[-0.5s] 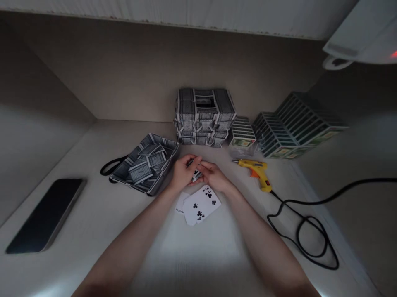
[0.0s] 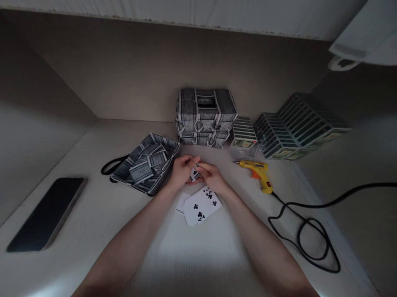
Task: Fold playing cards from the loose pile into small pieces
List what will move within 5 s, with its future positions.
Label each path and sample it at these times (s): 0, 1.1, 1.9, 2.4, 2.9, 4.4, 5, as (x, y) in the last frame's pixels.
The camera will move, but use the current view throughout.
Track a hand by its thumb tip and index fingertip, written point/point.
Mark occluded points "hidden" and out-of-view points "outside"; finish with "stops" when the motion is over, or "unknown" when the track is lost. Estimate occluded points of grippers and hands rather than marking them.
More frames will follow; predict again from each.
folded playing card piece: (195, 173) (201, 157) (198, 165) (202, 166) (202, 161) (206, 161) (208, 163)
left hand: (200, 157)/(197, 165) (198, 160)/(195, 152) (194, 158)/(197, 154) (198, 160)/(202, 158) (193, 157)/(194, 157) (199, 170)/(197, 176) (199, 173)/(199, 177)
right hand: (195, 167)/(190, 168) (203, 160)/(202, 157) (203, 160)/(200, 165) (206, 157)/(200, 161) (212, 153)/(207, 159) unknown

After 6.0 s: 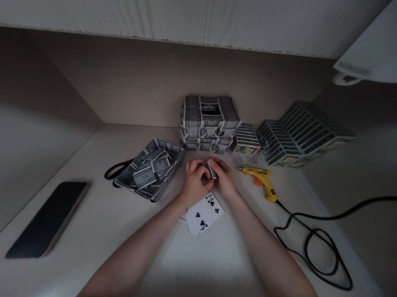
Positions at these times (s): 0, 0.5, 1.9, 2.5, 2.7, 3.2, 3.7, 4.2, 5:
folded playing card piece: (210, 170) (209, 169) (209, 165) (203, 160) (202, 162) (204, 165) (205, 167) (207, 168) (203, 167)
left hand: (209, 179)/(208, 178) (213, 178)/(211, 161) (202, 162)/(201, 158) (205, 169)/(199, 153) (205, 171)/(199, 153) (201, 172)/(207, 157) (202, 173)/(209, 158) (206, 175)/(212, 161) (206, 173)/(206, 158)
right hand: (212, 163)/(211, 159) (213, 161)/(209, 162) (205, 173)/(210, 154) (211, 163)/(209, 156) (212, 163)/(208, 160) (210, 164)/(207, 162) (211, 164)/(211, 166) (211, 165)/(212, 169) (210, 165)/(207, 167)

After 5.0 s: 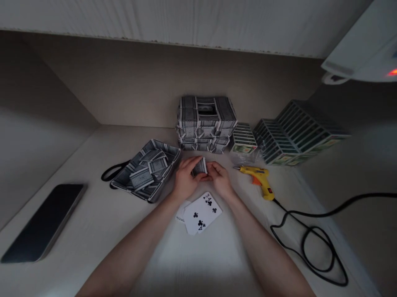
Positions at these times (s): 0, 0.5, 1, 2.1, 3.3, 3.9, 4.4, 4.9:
folded playing card piece: (200, 167) (202, 163) (202, 163) (205, 167) (205, 163) (178, 156) (140, 178) (140, 178)
left hand: (204, 173)/(203, 158) (201, 166)/(197, 159) (201, 166)/(200, 170) (199, 165)/(198, 174) (201, 165)/(200, 177) (186, 160)/(194, 160) (197, 165)/(198, 159) (211, 223)/(218, 201)
right hand: (207, 165)/(204, 167) (209, 162)/(209, 164) (202, 166)/(203, 166) (213, 160)/(206, 173) (212, 162)/(208, 165) (212, 161)/(207, 161) (208, 163)/(204, 167) (217, 159)/(213, 165)

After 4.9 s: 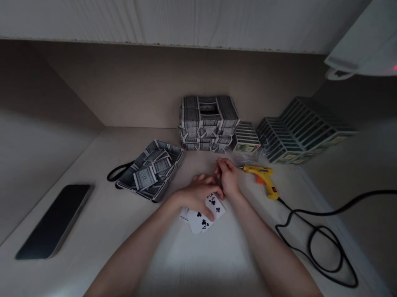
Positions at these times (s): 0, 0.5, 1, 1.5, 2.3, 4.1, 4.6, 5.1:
four of clubs card: (205, 214) (202, 182) (220, 160) (216, 162) (215, 162) (214, 155) (213, 157) (219, 158)
three of clubs card: hidden (205, 202) (205, 203) (205, 210) (209, 201) (209, 165) (209, 168) (211, 164)
left hand: (215, 222)/(221, 200) (207, 169)/(205, 167) (220, 197)/(217, 183) (218, 189)/(213, 189) (215, 194)/(215, 186) (200, 162)/(198, 157) (202, 161)/(201, 160) (208, 169)/(205, 156)
right hand: (220, 158)/(216, 164) (213, 162)/(209, 166) (225, 155)/(225, 160) (221, 156)/(222, 161) (221, 157)/(222, 161) (224, 157)/(221, 159) (224, 156)/(215, 162) (218, 159)/(219, 159)

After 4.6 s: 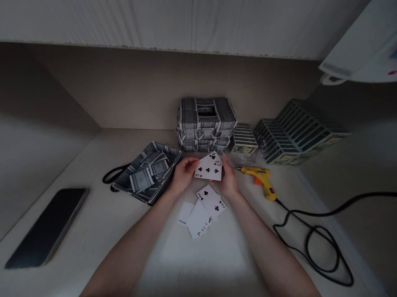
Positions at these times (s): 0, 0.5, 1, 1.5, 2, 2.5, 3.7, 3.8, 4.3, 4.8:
four of clubs card: (212, 159) (217, 160) (211, 162) (204, 165) (205, 164) (205, 166) (205, 166) (204, 166) (205, 165) (208, 165)
left hand: (200, 163)/(199, 162) (206, 171)/(203, 158) (199, 162)/(196, 164) (198, 161)/(196, 165) (198, 161)/(198, 167) (197, 162)/(197, 168) (196, 162)/(197, 167) (197, 162)/(197, 167) (196, 161)/(197, 167) (199, 164)/(199, 163)
right hand: (222, 158)/(213, 164) (217, 161)/(217, 161) (210, 166)/(213, 159) (209, 165)/(209, 163) (209, 166)/(211, 162) (207, 167)/(211, 163) (207, 166)/(206, 166) (207, 166)/(206, 166) (208, 166)/(207, 166) (212, 164)/(211, 163)

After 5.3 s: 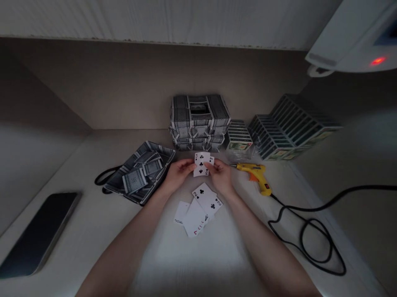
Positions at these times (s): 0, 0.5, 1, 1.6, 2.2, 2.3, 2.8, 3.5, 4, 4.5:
four of clubs card: (204, 163) (203, 164) (202, 165) (198, 169) (198, 168) (197, 169) (197, 170) (202, 163) (201, 164) (206, 160)
three of clubs card: (202, 164) (200, 165) (199, 165) (195, 169) (194, 169) (193, 170) (194, 171) (199, 163) (198, 164) (203, 160)
left hand: (197, 165)/(198, 163) (197, 165)/(194, 165) (196, 165)/(192, 165) (192, 162)/(189, 171) (191, 160)/(190, 173) (191, 160)/(189, 172) (191, 161)/(189, 175) (198, 164)/(195, 175) (198, 166)/(193, 179) (202, 168)/(197, 178)
right hand: (205, 163)/(205, 162) (204, 164)/(205, 165) (203, 165)/(204, 167) (198, 169)/(198, 170) (197, 169)/(198, 171) (197, 169)/(198, 171) (197, 171)/(197, 172) (204, 162)/(204, 164) (203, 163)/(203, 165) (209, 160)/(208, 160)

